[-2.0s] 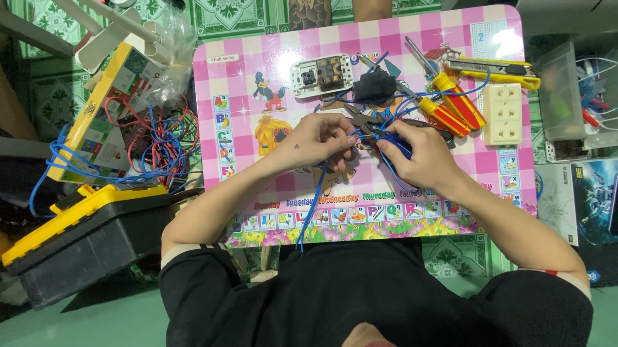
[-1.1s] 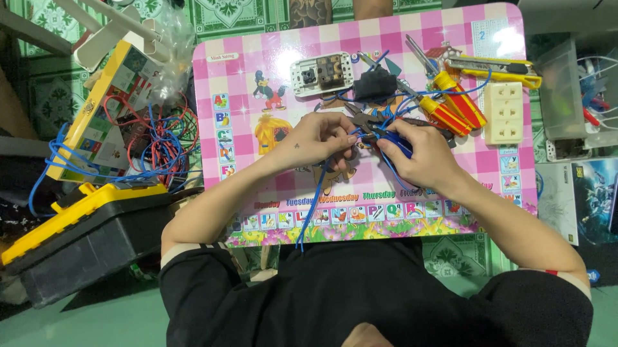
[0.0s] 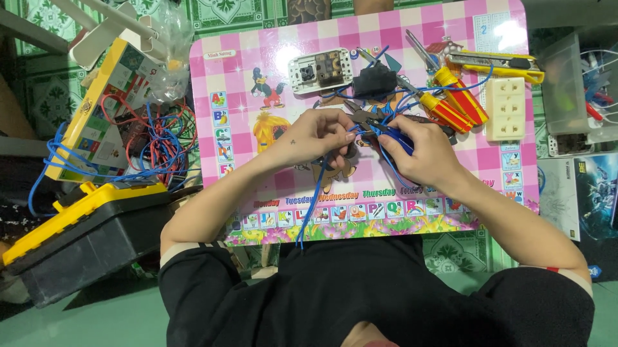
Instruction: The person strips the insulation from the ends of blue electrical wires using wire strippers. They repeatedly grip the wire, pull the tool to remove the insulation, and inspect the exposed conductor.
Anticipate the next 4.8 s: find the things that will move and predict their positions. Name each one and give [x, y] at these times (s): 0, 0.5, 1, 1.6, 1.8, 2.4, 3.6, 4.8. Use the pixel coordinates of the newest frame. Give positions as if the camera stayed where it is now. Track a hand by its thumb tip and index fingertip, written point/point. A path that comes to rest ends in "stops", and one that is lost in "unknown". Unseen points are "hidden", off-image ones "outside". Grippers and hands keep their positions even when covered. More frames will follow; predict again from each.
blue two-strand wire: [321, 175] [320, 176] [326, 171] [303, 173] [297, 173] [294, 168] [298, 170] [307, 173]
left hand: [354, 138]/[357, 138] [355, 138]/[358, 138] [352, 127]/[357, 122] [357, 136]/[358, 130] [357, 134]/[358, 129] [353, 122]/[358, 124] [358, 126]/[362, 127] [357, 120]/[358, 123]
right hand: [379, 136]/[386, 139] [381, 135]/[387, 139] [393, 134]/[389, 129] [378, 144]/[379, 131] [376, 143]/[378, 129] [378, 142]/[377, 127] [374, 144]/[374, 134] [377, 134]/[383, 151]

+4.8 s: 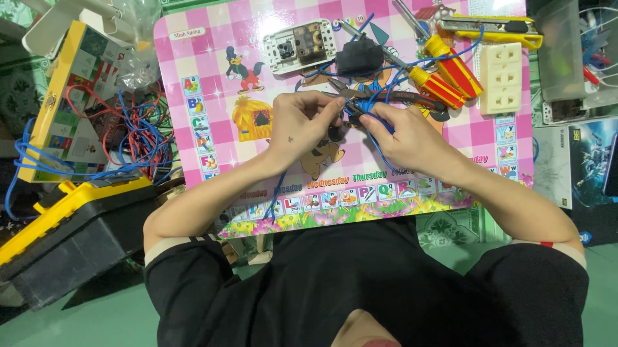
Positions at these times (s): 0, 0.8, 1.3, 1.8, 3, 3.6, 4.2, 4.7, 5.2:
blue two-strand wire: [292, 162] [290, 156] [289, 157] [285, 159] [284, 158] [280, 159] [280, 160] [278, 163] [275, 159]
left hand: [342, 101]/[344, 104] [335, 96]/[342, 93] [339, 101]/[341, 93] [341, 104]/[335, 98] [350, 116]/[347, 106] [351, 116]/[347, 106] [352, 117]/[349, 101] [346, 117]/[343, 105] [345, 114]/[345, 107]
right hand: [364, 115]/[372, 133] [373, 115]/[369, 129] [370, 122]/[369, 101] [367, 123]/[367, 101] [364, 127]/[373, 115] [363, 124]/[372, 114] [363, 123]/[372, 116] [363, 127]/[372, 117] [360, 127]/[368, 119]

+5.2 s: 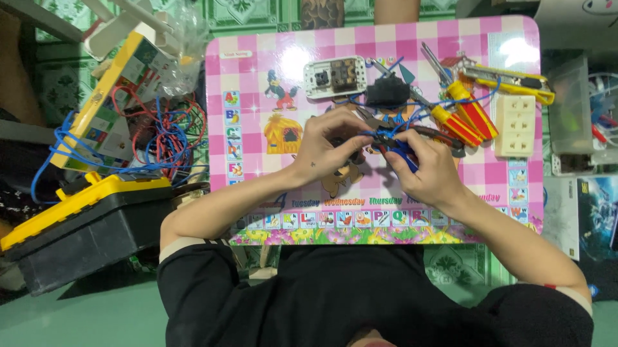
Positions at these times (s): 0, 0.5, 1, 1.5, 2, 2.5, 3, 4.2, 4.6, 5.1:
blue-handled wire cutters: [395, 147] [394, 148] [400, 158] [399, 158] [399, 156] [396, 157] [397, 155] [397, 159] [396, 161] [401, 157]
blue two-strand wire: [304, 172] [310, 172] [319, 175] [321, 162] [326, 155] [328, 153] [328, 149] [335, 157] [336, 163] [329, 157]
left hand: [373, 139]/[374, 132] [372, 142]/[370, 134] [372, 154]/[374, 145] [371, 149]/[371, 141] [371, 148]/[372, 141] [372, 150]/[372, 142] [373, 150]/[372, 140] [371, 153]/[370, 149] [365, 148]/[365, 156] [367, 143]/[373, 148]
right hand: [383, 153]/[391, 147] [386, 153]/[394, 146] [383, 165]/[388, 141] [386, 163]/[386, 143] [387, 161]/[386, 140] [385, 165]/[390, 143] [384, 165]/[395, 142] [383, 165]/[388, 147] [386, 170]/[392, 153] [389, 168]/[397, 144]

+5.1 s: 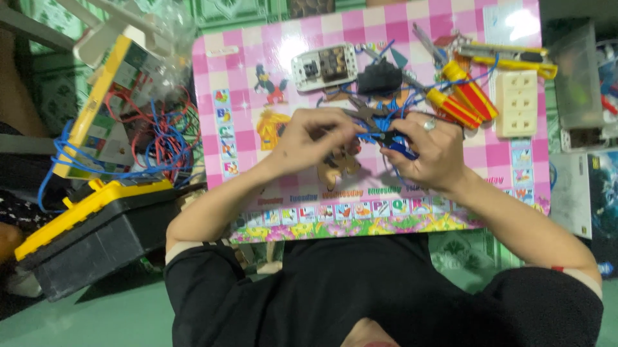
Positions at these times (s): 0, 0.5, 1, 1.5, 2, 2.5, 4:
blue two-strand wire: [319, 147] [313, 157] [311, 157] [319, 149] [302, 144] [301, 145] [295, 143]
left hand: [357, 129]/[363, 134] [360, 147]/[362, 152] [361, 145]/[356, 147] [357, 143]/[352, 146] [359, 144]/[353, 144] [363, 143]/[358, 147] [359, 147]/[358, 147]
right hand: [383, 153]/[391, 128] [375, 159]/[381, 133] stops

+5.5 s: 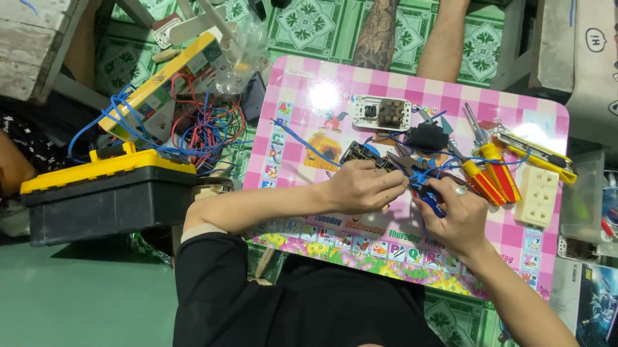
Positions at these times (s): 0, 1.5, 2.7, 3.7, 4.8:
blue two-strand wire: [338, 166] [376, 186] [372, 177] [357, 172] [356, 170]

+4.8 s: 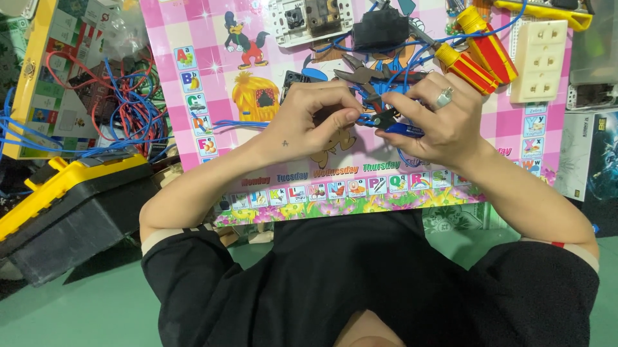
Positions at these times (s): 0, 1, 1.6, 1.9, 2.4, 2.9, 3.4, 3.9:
blue-handled wire cutters: [397, 123] [398, 126] [396, 133] [397, 137] [398, 135] [397, 132] [402, 123] [391, 130]
blue two-strand wire: [288, 123] [319, 125] [316, 140] [310, 142] [295, 129] [291, 128] [307, 125] [273, 126]
left hand: [358, 110]/[358, 121] [364, 120]/[364, 120] [352, 123]/[359, 131] [351, 147]/[360, 140] [353, 144]/[360, 142] [358, 128]/[361, 136] [366, 130]/[363, 113] [354, 125]/[347, 129]
right hand: [377, 138]/[385, 96] [377, 135]/[381, 101] [381, 142]/[387, 115] [378, 151]/[385, 116] [377, 147]/[378, 110] [381, 143]/[384, 115] [381, 132]/[386, 103] [375, 140]/[380, 114]

